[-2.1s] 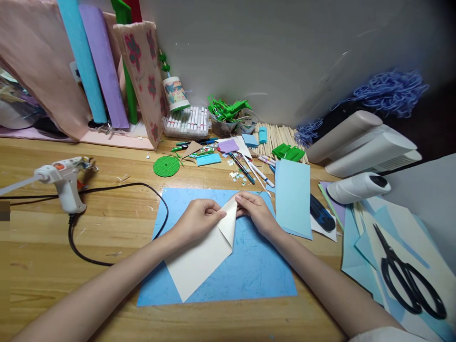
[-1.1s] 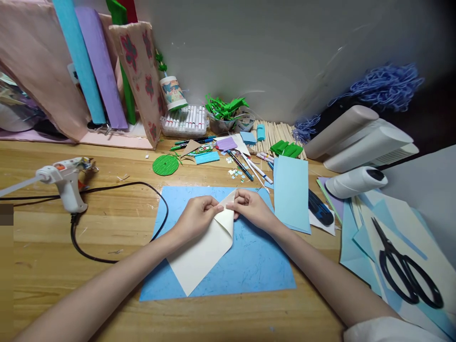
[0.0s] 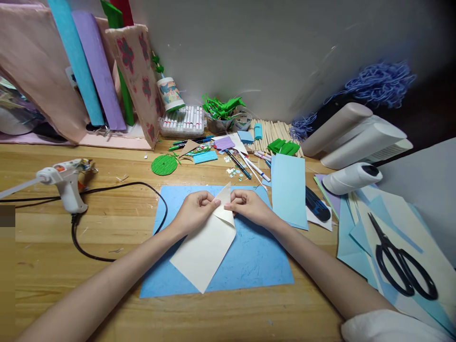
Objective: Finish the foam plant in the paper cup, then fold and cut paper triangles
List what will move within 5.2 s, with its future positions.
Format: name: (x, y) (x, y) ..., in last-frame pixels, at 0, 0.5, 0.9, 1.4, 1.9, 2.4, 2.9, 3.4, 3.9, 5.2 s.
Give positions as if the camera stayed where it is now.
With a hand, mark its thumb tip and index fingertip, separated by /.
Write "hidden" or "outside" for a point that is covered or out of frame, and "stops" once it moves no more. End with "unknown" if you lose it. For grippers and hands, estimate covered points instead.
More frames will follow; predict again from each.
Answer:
cream paper sheet: (207, 244) (206, 255) (224, 230) (243, 236) (240, 231) (241, 222) (245, 237) (243, 229) (242, 231) (359, 225)
black scissors: (395, 261) (395, 261) (395, 261) (395, 261) (395, 261) (395, 261) (395, 261) (395, 261) (395, 261) (412, 252)
left hand: (223, 202)/(217, 208) (224, 202)/(216, 208) (208, 185)/(202, 193) (220, 203)/(220, 205) (216, 198)/(216, 200) (214, 195)/(215, 197) (218, 208)/(220, 213) (184, 191)/(183, 195) (200, 211)/(196, 222) (355, 240)/(328, 232)
right hand: (224, 209)/(232, 208) (219, 214)/(226, 218) (226, 200)/(230, 204) (227, 203)/(225, 205) (234, 200)/(236, 201) (231, 198)/(230, 191) (225, 207)/(227, 211) (232, 201)/(238, 201) (231, 203)/(237, 204) (421, 270)/(427, 266)

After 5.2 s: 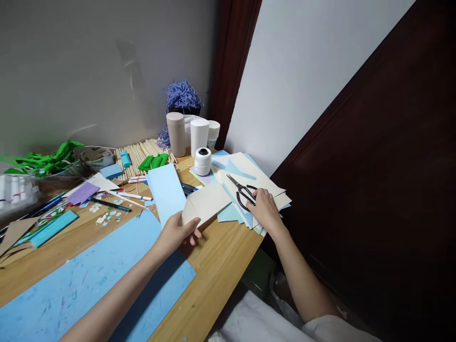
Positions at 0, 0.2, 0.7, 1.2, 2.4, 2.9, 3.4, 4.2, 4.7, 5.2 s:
cream paper sheet: (205, 203) (190, 202) (12, 262) outside outside outside outside (1, 306) outside outside
black scissors: (244, 193) (242, 195) (93, 309) outside outside outside outside outside outside outside
left hand: (203, 218)/(197, 221) (185, 219)/(184, 223) (7, 309)/(28, 314) outside outside outside outside outside outside outside
right hand: (251, 200)/(252, 195) (246, 202)/(250, 196) (106, 264)/(107, 305) (32, 319)/outside (34, 327)/outside (32, 333)/outside (38, 334)/outside (41, 337)/outside (42, 335)/outside outside

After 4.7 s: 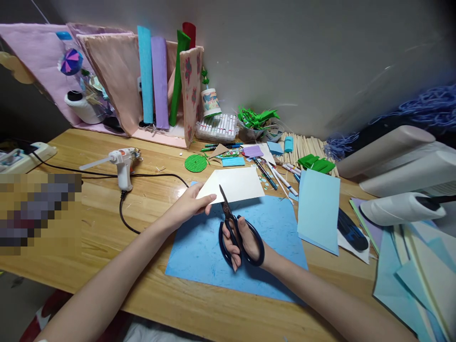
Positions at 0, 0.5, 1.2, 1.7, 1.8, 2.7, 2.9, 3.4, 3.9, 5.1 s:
cream paper sheet: (234, 184) (224, 189) (227, 190) (232, 196) (232, 196) (234, 199) (235, 198) (235, 199) (235, 199) (240, 192)
cream paper triangle: hidden hidden hidden hidden hidden (212, 217) (212, 216) (209, 216) (210, 216) (198, 185)
left hand: (219, 195)/(214, 198) (214, 190)/(213, 199) (216, 191)/(215, 200) (222, 195)/(218, 205) (223, 195)/(219, 205) (217, 191)/(210, 205) (218, 191)/(212, 205) (218, 192)/(213, 204) (219, 192)/(215, 204) (201, 187)/(204, 170)
right hand: (239, 216)/(225, 236) (236, 219)/(224, 239) (237, 220)/(225, 240) (242, 217)/(225, 239) (242, 218)/(224, 239) (241, 217)/(223, 240) (238, 221)/(223, 240) (243, 222)/(224, 241) (239, 226)/(224, 241) (244, 216)/(227, 235)

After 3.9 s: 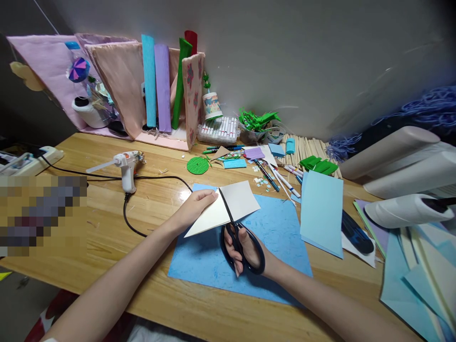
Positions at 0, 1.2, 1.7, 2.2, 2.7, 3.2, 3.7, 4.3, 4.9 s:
cream paper sheet: (237, 200) (241, 194) (241, 194) (241, 194) (241, 193) (239, 207) (232, 216) (235, 221) (236, 225)
black scissors: (237, 236) (238, 233) (238, 233) (254, 221) (296, 209) stops
cream paper triangle: (212, 218) (200, 186) stops
left hand: (221, 194)/(217, 206) (203, 188)/(206, 173) unknown
right hand: (241, 228)/(227, 243) (245, 218)/(229, 237) (243, 218)/(228, 238) (242, 220)/(239, 233) (294, 213)/(303, 213) (253, 197)/(242, 188) (242, 216)/(230, 199) (244, 213)/(232, 203) (241, 206)/(243, 208)

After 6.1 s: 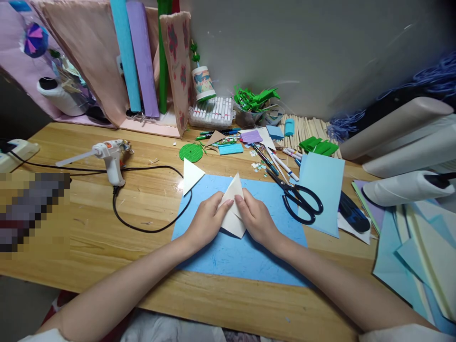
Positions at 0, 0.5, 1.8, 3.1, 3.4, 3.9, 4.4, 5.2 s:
cream paper sheet: (234, 209) (234, 215) (234, 218) (233, 221) (233, 221) (230, 219) (232, 213) (219, 202)
left hand: (232, 200)/(228, 211) (235, 204)/(232, 214) (235, 207)/(232, 216) (234, 207)/(230, 217) (233, 208)/(229, 217) (229, 202)/(226, 213) (230, 202)/(228, 210) (212, 178)/(204, 185)
right hand: (236, 197)/(238, 207) (240, 187)/(242, 194) (244, 183)/(241, 188) (240, 185)/(241, 198) (241, 185)/(242, 198) (234, 197)/(238, 205) (235, 196)/(237, 203) (231, 198)/(231, 203)

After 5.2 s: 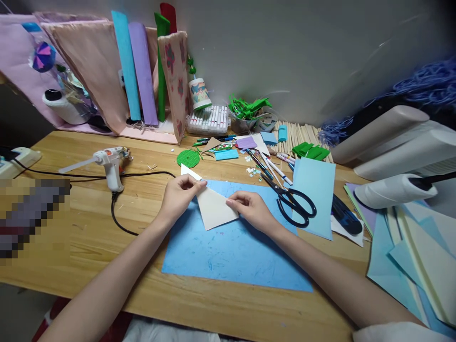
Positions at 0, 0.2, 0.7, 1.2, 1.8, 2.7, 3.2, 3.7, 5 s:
cream paper sheet: (214, 206) (210, 201) (232, 201) (223, 183) (202, 166) (213, 172) (212, 172) (211, 172) (223, 181)
black scissors: (287, 199) (287, 199) (287, 199) (286, 198) (264, 189) (240, 219) stops
left hand: (207, 183)/(200, 190) (199, 178)/(195, 185) (216, 195)/(210, 196) (218, 191)/(216, 203) (201, 178)/(199, 187) (209, 186)/(206, 194) (209, 185)/(205, 194) (209, 183)/(203, 194) (217, 193)/(210, 202)
right hand: (226, 202)/(226, 207) (235, 192)/(233, 196) (239, 191)/(241, 194) (285, 193)/(287, 196) (257, 195)/(264, 199) (240, 206)/(224, 229) (239, 210)/(230, 231) (233, 215)/(232, 230) (239, 211)/(226, 228)

